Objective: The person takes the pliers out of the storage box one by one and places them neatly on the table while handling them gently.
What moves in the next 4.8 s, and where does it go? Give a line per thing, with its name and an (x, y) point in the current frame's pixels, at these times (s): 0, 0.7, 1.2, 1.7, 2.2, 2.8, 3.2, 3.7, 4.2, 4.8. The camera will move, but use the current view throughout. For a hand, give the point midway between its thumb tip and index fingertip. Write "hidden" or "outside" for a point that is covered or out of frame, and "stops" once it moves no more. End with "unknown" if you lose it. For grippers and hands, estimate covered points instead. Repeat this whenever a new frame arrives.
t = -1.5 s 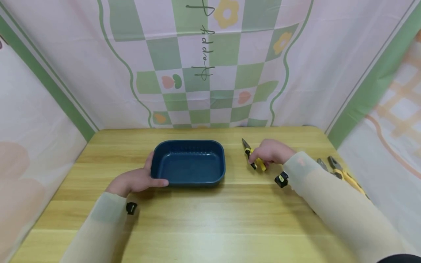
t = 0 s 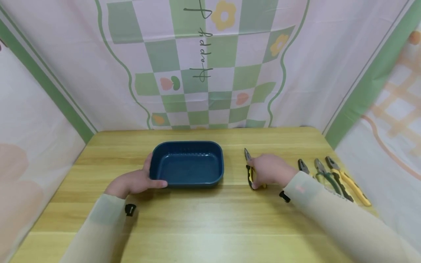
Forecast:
yellow and black needle-nose pliers: (252, 168) (261, 175) (274, 177) (285, 178) (292, 179) (295, 182) stops
right hand: (258, 174) (267, 183) (279, 184) (290, 186) (295, 187) (300, 191) stops

